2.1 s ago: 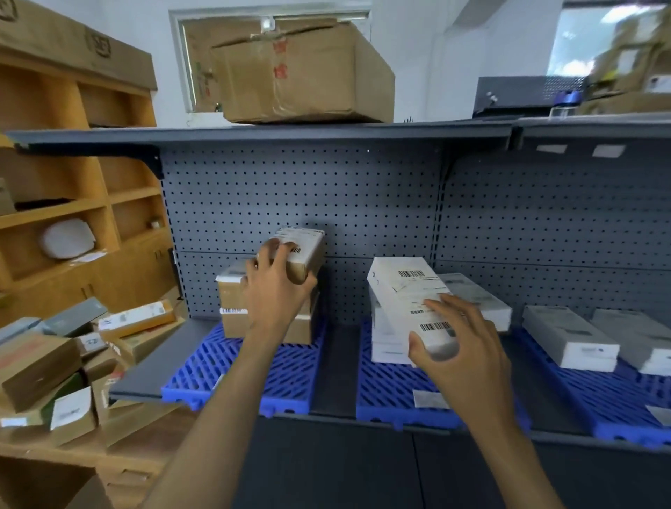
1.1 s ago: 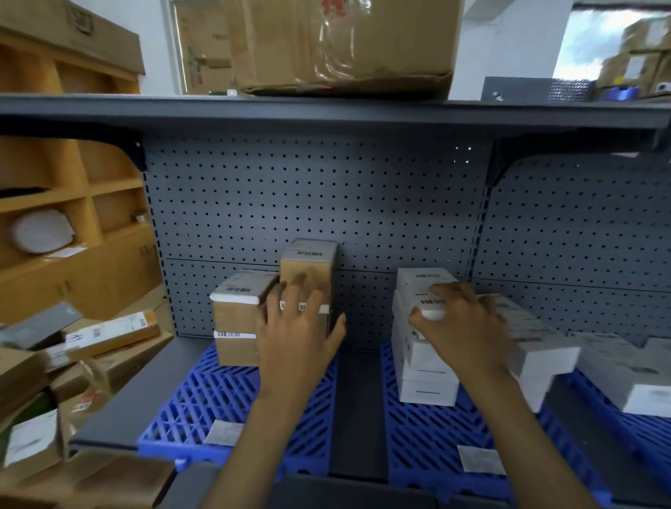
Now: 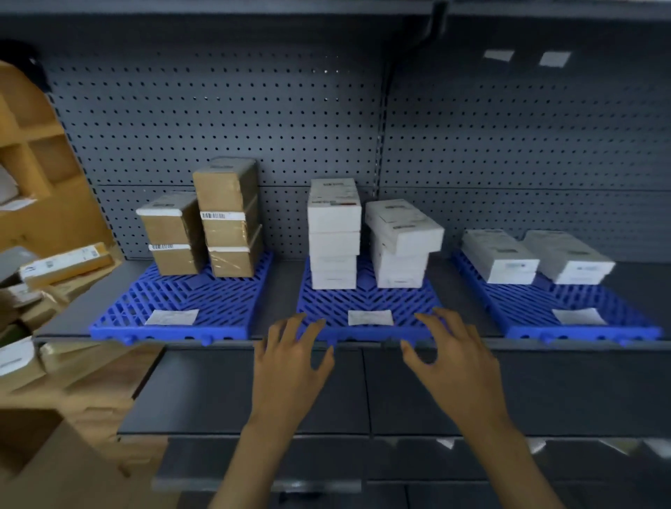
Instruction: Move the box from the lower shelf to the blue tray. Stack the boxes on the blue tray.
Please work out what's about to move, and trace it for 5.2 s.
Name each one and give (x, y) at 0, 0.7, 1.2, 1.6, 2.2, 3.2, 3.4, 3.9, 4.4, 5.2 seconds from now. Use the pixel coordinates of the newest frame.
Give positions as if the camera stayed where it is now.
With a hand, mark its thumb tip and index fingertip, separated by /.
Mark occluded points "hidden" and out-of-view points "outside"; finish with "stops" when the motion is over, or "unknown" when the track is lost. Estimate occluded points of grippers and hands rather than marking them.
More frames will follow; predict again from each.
small brown box with white label top: hidden (400, 442) (400, 442) (400, 442) (395, 421) (390, 427) (390, 428) (390, 427) (404, 466) (445, 474)
small flat white box with barcodes: hidden (446, 437) (446, 437) (446, 437) (446, 437) (448, 424) (444, 438) (440, 462) (456, 480) (556, 499)
left hand: (328, 352)/(318, 325) (416, 508)/(409, 467) outside/(400, 487) (398, 481)/(393, 457) (400, 441)/(397, 419) (401, 444)/(394, 424) (401, 444)/(394, 424) (399, 444)/(394, 424) (414, 499)/(408, 471) outside/(453, 479)
right hand: (406, 345)/(421, 317) outside/(500, 476) (454, 505)/(456, 478) (434, 485)/(437, 464) (430, 480)/(437, 468) (429, 431)/(445, 421) (432, 446)/(444, 431) (429, 474)/(438, 458) (443, 508)/(452, 481) outside/(540, 501)

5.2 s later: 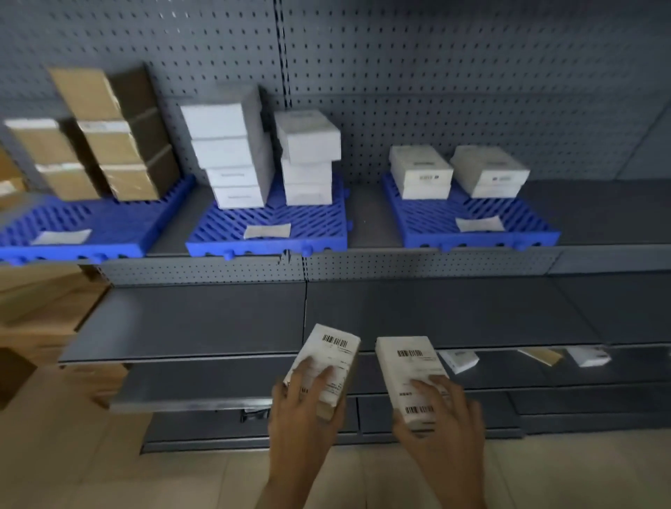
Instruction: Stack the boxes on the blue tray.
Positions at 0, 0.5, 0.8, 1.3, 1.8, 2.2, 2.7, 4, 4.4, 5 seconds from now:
small brown box with white label top: (324, 367) (315, 275) (361, 214) (436, 124) (446, 116) (437, 94) (406, 76) outside outside outside
small flat white box with barcodes: (413, 379) (433, 303) (482, 250) (525, 171) (512, 151) (475, 140) (421, 152) stops
left hand: (348, 412)/(334, 373) (346, 325)/(331, 280) (383, 261)/(367, 217) (448, 162)/(433, 131) (452, 153)/(438, 126) (443, 132)/(424, 104) (415, 118)/(392, 86) (69, 243)/(8, 204) (9, 171)/outside (16, 84)/outside
right hand: (395, 422)/(411, 386) (412, 352)/(437, 312) (459, 292)/(487, 253) (513, 198)/(535, 168) (507, 171)/(522, 147) (475, 152)/(483, 134) (404, 163)/(422, 153) (186, 233)/(195, 207) (129, 201)/(143, 181) (112, 177)/(123, 162)

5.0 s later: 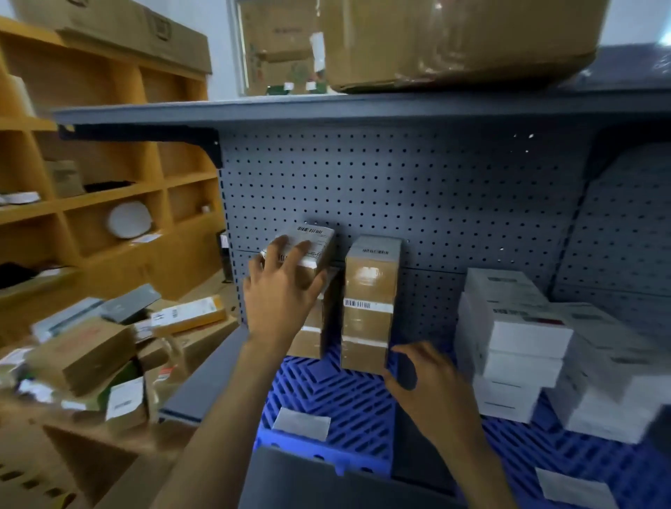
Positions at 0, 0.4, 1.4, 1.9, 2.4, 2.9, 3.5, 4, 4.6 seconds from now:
small brown box with white label top: (301, 253) (290, 252) (303, 276) hidden hidden hidden hidden hidden hidden
left hand: (325, 272)/(305, 246) (324, 266)/(307, 240) outside/(443, 467) outside outside outside outside outside outside
right hand: (385, 374)/(392, 353) (372, 365)/(382, 350) outside outside unknown

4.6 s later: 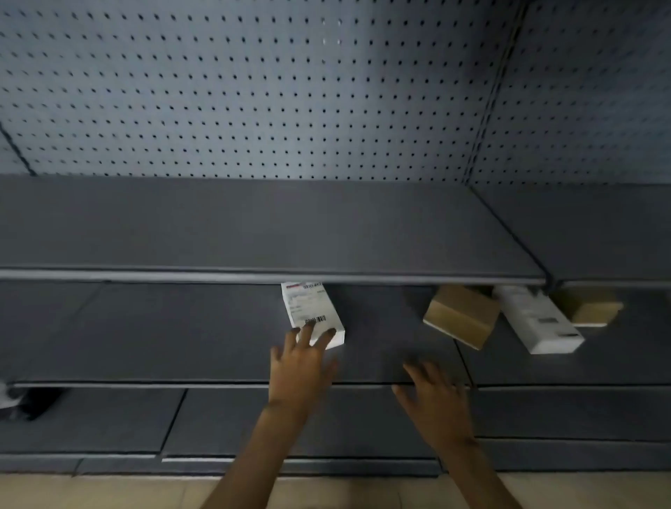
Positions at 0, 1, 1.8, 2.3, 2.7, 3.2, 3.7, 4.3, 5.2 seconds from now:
long white box with red-marked label: (312, 312) (317, 327) (316, 327) (316, 328) (315, 327) (316, 328) (316, 328) (307, 328) (157, 378)
brown cardboard box with shipping label: (461, 315) (461, 315) (457, 316) (431, 335) (441, 339) (415, 342) (415, 347) (413, 343) (352, 333)
left hand: (334, 369)/(331, 340) (339, 358)/(335, 330) (340, 356)/(332, 328) (339, 358)/(331, 332) (338, 358)/(331, 334) (337, 358)/(331, 333) (338, 357)/(332, 332) (327, 365)/(319, 329) outside/(179, 397)
right hand: (396, 389)/(406, 371) (398, 390)/(407, 378) (468, 327)/(468, 300) (448, 339)/(452, 314) (462, 330)/(459, 317) (438, 330)/(437, 324) (408, 365)/(418, 335) (405, 362)/(416, 334) (350, 421)/(366, 328)

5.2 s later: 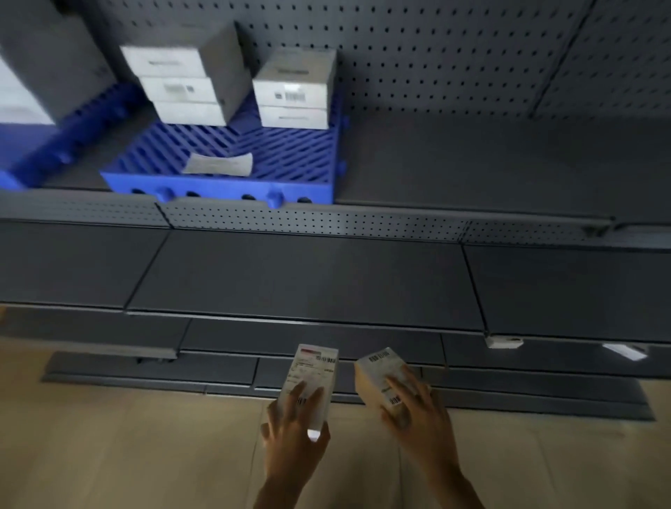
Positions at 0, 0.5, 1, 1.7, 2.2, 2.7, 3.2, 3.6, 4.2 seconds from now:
long white box with red-marked label: (309, 386) (269, 403) (137, 398) outside outside outside outside outside outside
brown cardboard box with shipping label: (384, 382) (367, 408) (253, 428) outside outside (8, 47) outside outside outside
left hand: (329, 444)/(320, 395) (299, 482)/(283, 420) outside/(127, 443) outside outside outside outside outside outside
right hand: (382, 411)/(388, 377) (367, 454)/(376, 396) (242, 499)/(263, 397) outside outside outside/(7, 15) outside/(5, 19) outside outside

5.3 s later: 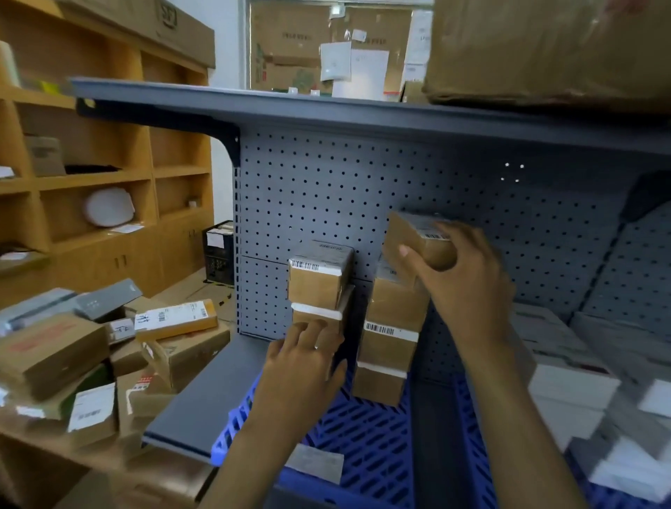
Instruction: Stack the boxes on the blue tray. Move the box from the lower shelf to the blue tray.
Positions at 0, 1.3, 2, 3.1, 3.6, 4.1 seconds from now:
brown cardboard box with shipping label: (421, 246) (413, 260) hidden hidden hidden hidden
left hand: (338, 367)/(336, 343) (446, 472)/(450, 432) outside unknown
right hand: (405, 247)/(437, 222) (516, 476)/(551, 439) unknown

